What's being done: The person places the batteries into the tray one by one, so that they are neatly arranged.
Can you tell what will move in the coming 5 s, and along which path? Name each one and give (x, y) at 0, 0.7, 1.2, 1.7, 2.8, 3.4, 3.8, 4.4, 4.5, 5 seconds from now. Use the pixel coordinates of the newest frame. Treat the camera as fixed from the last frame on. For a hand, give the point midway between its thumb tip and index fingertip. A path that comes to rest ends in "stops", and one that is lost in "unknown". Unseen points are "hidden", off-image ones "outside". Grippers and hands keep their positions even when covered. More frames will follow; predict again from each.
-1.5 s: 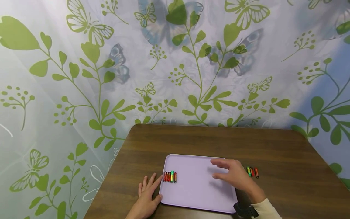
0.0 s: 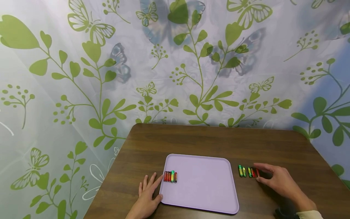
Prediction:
red and black battery: (258, 173) (250, 172) (230, 170) (208, 167) (180, 175) (177, 176) stops
right hand: (258, 173) (251, 172) (231, 171) (209, 168) (181, 176) (178, 177) (176, 177) (188, 172) (191, 171) (207, 168)

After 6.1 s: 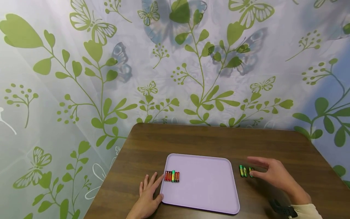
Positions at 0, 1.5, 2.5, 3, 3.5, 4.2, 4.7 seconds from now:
red and black battery: (254, 170) (243, 172) (199, 171) (184, 175) (180, 175) stops
right hand: (251, 167) (243, 172) (200, 172) (185, 176) (181, 177) (190, 171) (208, 169)

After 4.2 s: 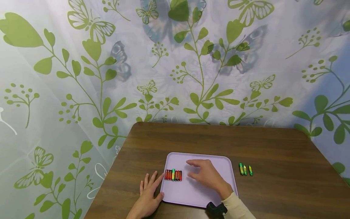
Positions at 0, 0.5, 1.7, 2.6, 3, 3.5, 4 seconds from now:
slim green and yellow battery: (250, 170) (250, 170) (250, 170) (240, 168) (223, 166) (205, 164) (189, 171)
right hand: (190, 170) (207, 168) (250, 170) (241, 168) (225, 166) (206, 165) (190, 172)

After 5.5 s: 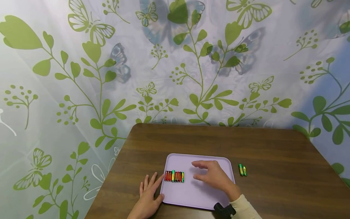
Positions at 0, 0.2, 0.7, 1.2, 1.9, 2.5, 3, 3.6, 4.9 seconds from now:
slim green and yellow battery: (244, 171) (244, 171) (244, 171) (244, 171) (245, 171) (243, 169) (225, 168) (199, 170) (185, 175)
right hand: (195, 172) (203, 170) (226, 168) (243, 167) (245, 171) (245, 169) (226, 169) (200, 171) (185, 177)

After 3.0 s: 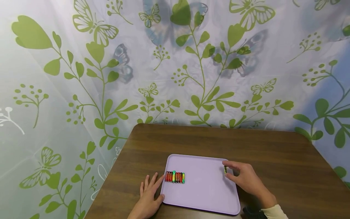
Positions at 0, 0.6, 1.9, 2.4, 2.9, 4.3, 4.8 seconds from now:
slim green and yellow battery: (226, 170) (200, 171) (186, 176) stops
larger green and yellow battery: (242, 171) (242, 171) (242, 171) (242, 171) hidden (241, 170) (230, 169)
right hand: (227, 170) (202, 172) (186, 178) (196, 175) (216, 171) (242, 170) (231, 169)

